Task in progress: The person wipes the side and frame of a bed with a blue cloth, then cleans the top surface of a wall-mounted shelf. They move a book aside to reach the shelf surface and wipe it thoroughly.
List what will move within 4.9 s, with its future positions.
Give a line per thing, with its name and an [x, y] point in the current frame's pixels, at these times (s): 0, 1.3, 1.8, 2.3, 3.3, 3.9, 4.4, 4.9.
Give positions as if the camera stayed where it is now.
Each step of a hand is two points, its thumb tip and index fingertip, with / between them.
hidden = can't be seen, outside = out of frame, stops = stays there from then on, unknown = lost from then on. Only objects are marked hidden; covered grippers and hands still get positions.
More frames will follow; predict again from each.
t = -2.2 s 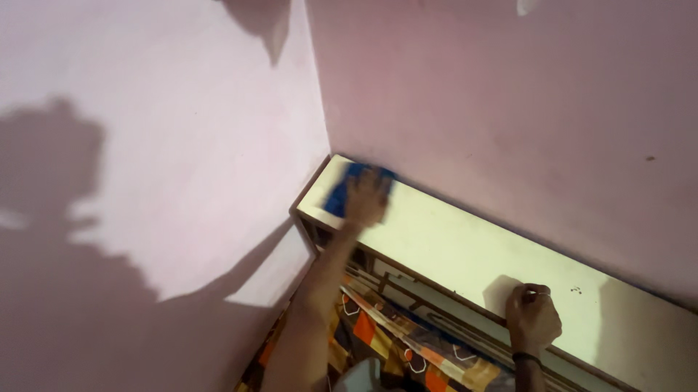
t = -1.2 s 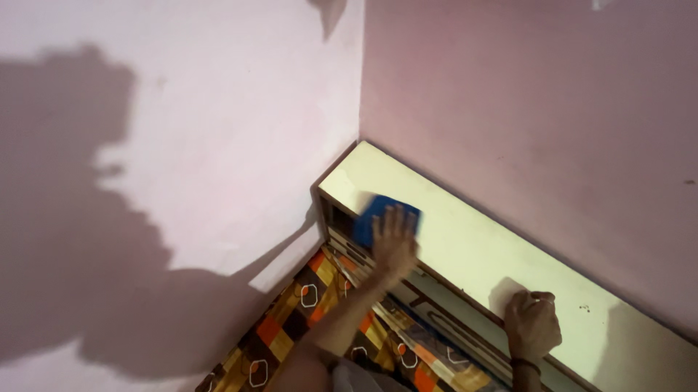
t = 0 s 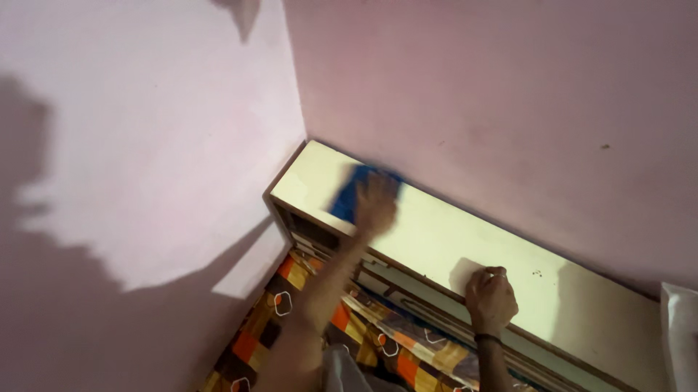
blue cloth: [363, 194] [393, 243] [492, 305] [505, 290] [593, 330] [600, 309] [452, 225] [450, 265]
left hand: [393, 205]/[391, 178] [362, 213]/[356, 192] [359, 209]/[358, 188] [358, 206]/[356, 185] [358, 194]/[359, 174] [362, 194]/[361, 173] [361, 193]/[360, 176] [353, 192]/[355, 178]
right hand: [483, 269]/[486, 274] [378, 245]/[403, 218] [485, 331]/[485, 296] [477, 290]/[494, 280] [581, 327]/[611, 321] [586, 283]/[623, 285] [431, 217]/[450, 204] [431, 284]/[431, 253]

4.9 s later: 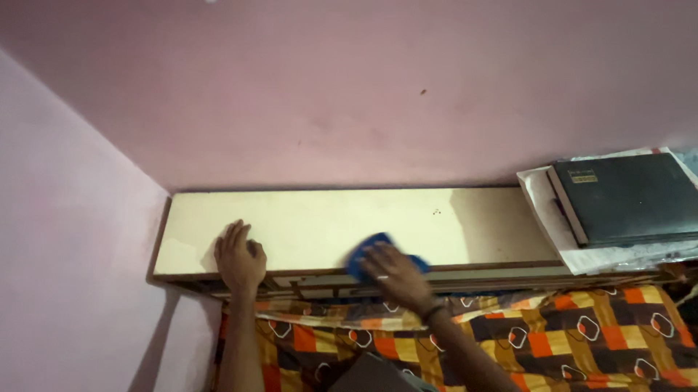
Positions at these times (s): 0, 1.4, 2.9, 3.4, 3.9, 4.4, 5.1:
blue cloth: [382, 259] [304, 284] [174, 292] [294, 292] [175, 290] [278, 299] [413, 278]
left hand: [254, 242]/[249, 227] [251, 259]/[250, 253] [216, 270]/[178, 272] [335, 280]/[305, 265] [220, 272]/[192, 263] [325, 299]/[308, 277] [432, 297]/[429, 264]
right hand: [375, 286]/[359, 259] [298, 296]/[289, 258] [382, 249]/[392, 251] [377, 250]/[388, 251] [374, 253]/[387, 256] [381, 259]/[390, 266] [490, 307]/[480, 318]

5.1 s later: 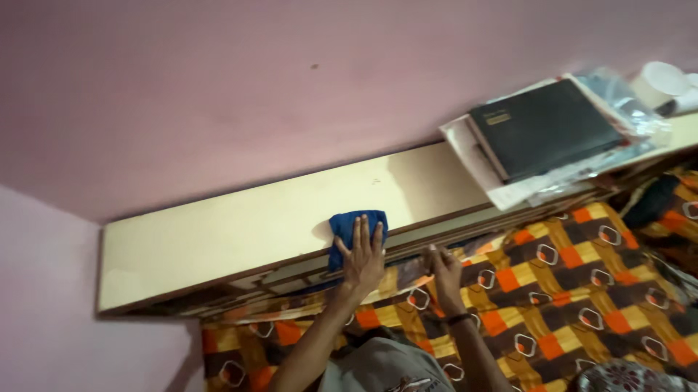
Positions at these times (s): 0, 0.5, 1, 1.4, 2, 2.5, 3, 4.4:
blue cloth: [357, 236] [441, 212] [434, 200] [434, 200] [434, 200] [434, 200] [412, 201] [343, 213]
black book with stack of papers: [542, 132] [542, 132] [550, 131] [518, 154] [404, 186] [323, 212] [322, 216] [312, 210]
left hand: [384, 251]/[376, 223] [466, 215]/[452, 194] [493, 169]/[488, 168] [457, 193]/[453, 192] [336, 212]/[346, 205] [271, 230]/[264, 223] [275, 231]/[268, 222] [273, 226]/[263, 220]
right hand: [433, 246]/[427, 258] [523, 239]/[512, 245] [527, 215]/[508, 209] [559, 179]/[530, 172] [450, 194]/[431, 187] [401, 221]/[408, 212] [418, 192]/[418, 189] [323, 231]/[323, 215]

